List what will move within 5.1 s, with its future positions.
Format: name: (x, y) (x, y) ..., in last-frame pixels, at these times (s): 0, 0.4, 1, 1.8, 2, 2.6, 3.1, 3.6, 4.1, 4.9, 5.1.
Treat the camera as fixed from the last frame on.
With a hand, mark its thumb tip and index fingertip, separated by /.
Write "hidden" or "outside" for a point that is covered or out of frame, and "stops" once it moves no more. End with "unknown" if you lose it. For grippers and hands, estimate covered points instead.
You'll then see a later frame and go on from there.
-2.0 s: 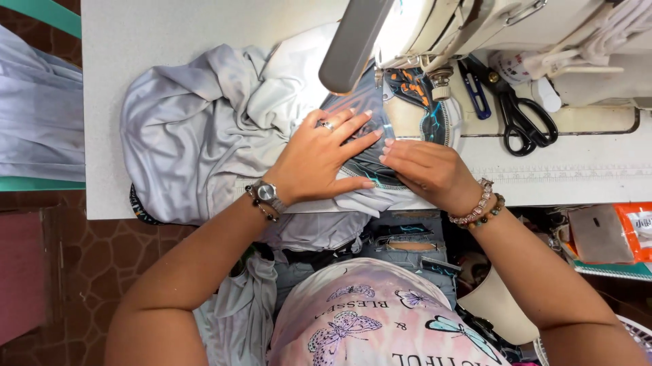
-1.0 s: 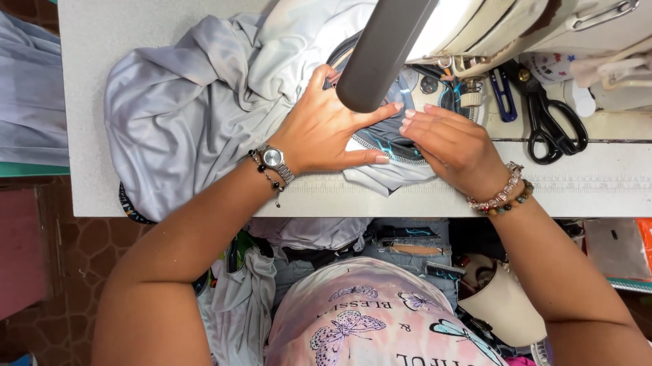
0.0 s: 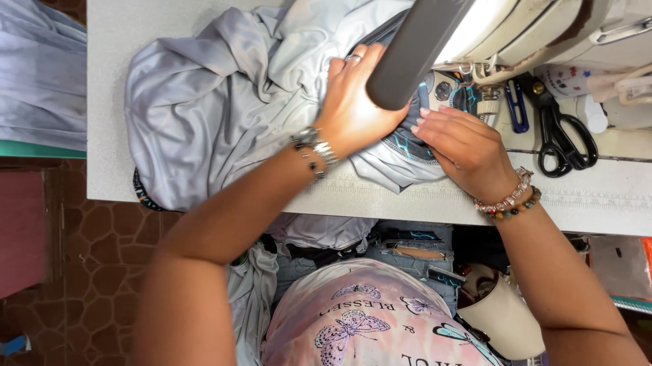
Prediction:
white jersey with black and orange patterned trim: (285, 97) (290, 92) (280, 82) (296, 106) (300, 109) (290, 95) (287, 115) (287, 115) (289, 99) (283, 71) (290, 94)
left hand: (413, 101)/(403, 60) (418, 111)/(399, 84) (408, 105)/(399, 61) (386, 153)/(407, 118) (388, 214)/(411, 168) (381, 174)/(402, 138) (379, 192)/(388, 186) (392, 174)/(398, 156) (382, 187)/(404, 153) (375, 129)/(391, 119) (404, 161)/(394, 115)
right hand: (422, 136)/(415, 133) (412, 147)/(405, 144) (400, 193)/(398, 163) (415, 188)/(406, 184) (415, 195)/(405, 191) (410, 162)/(403, 155) (436, 196)/(421, 183) (410, 187)/(402, 185) (414, 174)/(404, 169) (413, 203)/(401, 194) (454, 166)/(437, 154)

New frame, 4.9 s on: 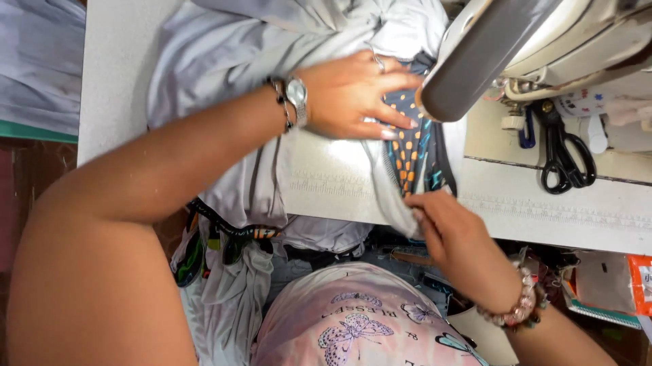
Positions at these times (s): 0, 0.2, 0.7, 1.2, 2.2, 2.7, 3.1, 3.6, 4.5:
white jersey with black and orange patterned trim: (301, 66) (303, 91) (315, 99) (320, 88) (334, 88) (337, 86) (337, 66) (357, 84) (350, 81)
left hand: (391, 133)/(406, 124) (415, 167)/(409, 121) (403, 170)/(425, 157) (397, 201)/(422, 171) (398, 182)/(399, 150) (392, 174)/(424, 148) (404, 68)/(413, 59) (404, 214)/(421, 165) (387, 161)/(418, 159)
right hand: (423, 210)/(410, 200) (466, 176)/(450, 163) (439, 184)/(428, 182) (439, 190)/(428, 186) (461, 175)/(451, 161) (429, 181)/(428, 180) (433, 184)/(425, 180) (430, 186)/(426, 178) (454, 188)/(436, 173)

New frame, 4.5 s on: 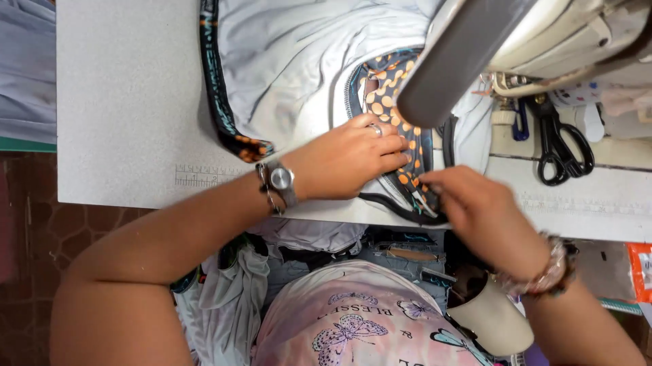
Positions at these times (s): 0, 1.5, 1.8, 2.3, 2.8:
white jersey with black and orange patterned trim: (336, 81) (335, 74) (327, 63) (344, 80) (338, 72)
left hand: (378, 163)/(410, 160) (389, 177)/(409, 145) (382, 154)/(405, 132) (391, 206)/(411, 166) (390, 184)/(404, 136)
right hand: (448, 188)/(428, 173) (426, 163)/(416, 155) (422, 150)/(414, 145) (426, 189)/(415, 171) (414, 173)/(414, 142)

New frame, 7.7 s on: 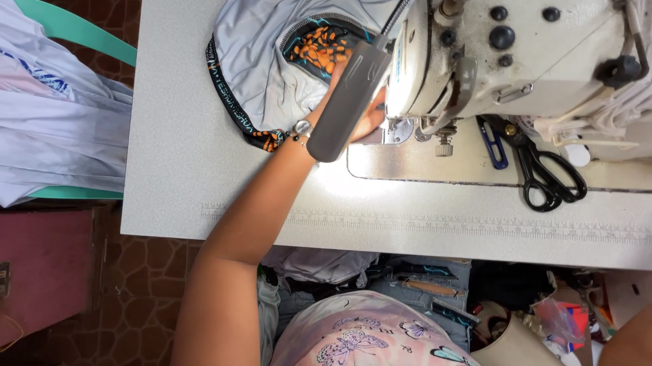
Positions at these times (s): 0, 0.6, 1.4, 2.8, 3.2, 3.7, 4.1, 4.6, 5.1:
white jersey with black and orange patterned trim: (290, 66) (218, 111) (168, 144) (147, 130) (155, 128) (153, 125) (159, 109) outside outside
blue-handled thread snips: (493, 144) (493, 144) (425, 179) (252, 186) (231, 188) (255, 196) (421, 157) (454, 154) (454, 154)
left hand: (360, 56)/(369, 73) (285, 182)/(276, 184) (248, 156)/(247, 159) (61, 143)/(94, 127) (78, 145)/(107, 125) (67, 149)/(96, 121) (106, 182)/(126, 146) outside unknown
right hand: (619, 200)/(611, 200) (549, 174)/(539, 175) (406, 198)/(402, 190) (234, 174)/(217, 205) (210, 175)/(194, 209) (231, 187)/(225, 220) (399, 187)/(413, 189) outside outside

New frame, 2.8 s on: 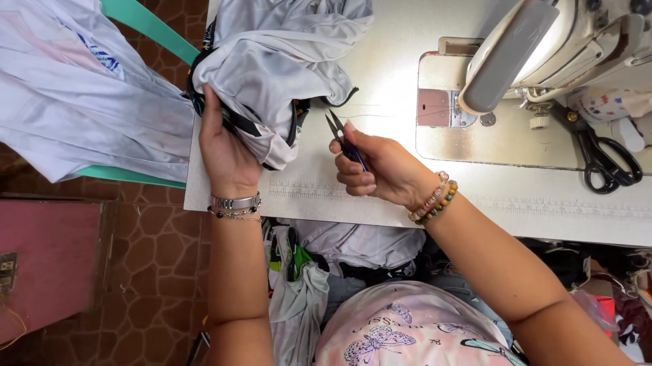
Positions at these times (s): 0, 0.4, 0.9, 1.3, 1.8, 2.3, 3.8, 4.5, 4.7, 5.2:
white jersey with black and orange patterned trim: (275, 76) (280, 75) (285, 70) (291, 56) (231, 171) (295, 264) (327, 164) (331, 167) (323, 170) (323, 166)
blue-handled thread snips: (347, 144) (335, 142) (355, 151) (494, 128) (528, 124) stops
large black tailor's scissors: (590, 144) (590, 144) (590, 144) (590, 144) (590, 144) (590, 144) (521, 263) (517, 268) (500, 252) (497, 246)
left hand: (203, 79)/(226, 70) (213, 85)/(237, 70) (211, 84)/(235, 62) (237, 122)/(245, 94) (112, 135)/outside unknown
right hand: (349, 124)/(334, 152) (337, 120)/(321, 150) (357, 131)/(345, 164) (491, 148)/(499, 152) (327, 221)/(313, 195) (514, 350)/(506, 352) (537, 300)/(558, 316) (538, 290)/(524, 330) (513, 276)/(511, 308) (501, 281)/(527, 313)

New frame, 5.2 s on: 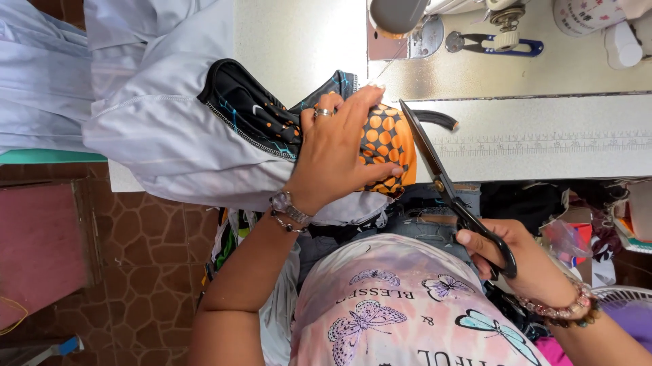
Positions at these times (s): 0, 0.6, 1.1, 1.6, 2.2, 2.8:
white jersey with black and orange patterned trim: (244, 127) (246, 132) (223, 141) (257, 142) (250, 142) (270, 139)
large black tailor's scissors: (453, 198) (457, 208) (465, 193) (422, 192) (462, 183) (604, 90)
left hand: (399, 166)/(382, 96) (387, 90)/(375, 96) (294, 110)/(295, 100) (303, 175)/(288, 116) (304, 182)/(285, 114) (303, 169)/(292, 121)
right hand: (459, 233)/(484, 264) (493, 231)/(485, 269) (490, 227)/(495, 259) (452, 221)/(475, 238) (496, 215)/(522, 216) (552, 124)/(555, 111)

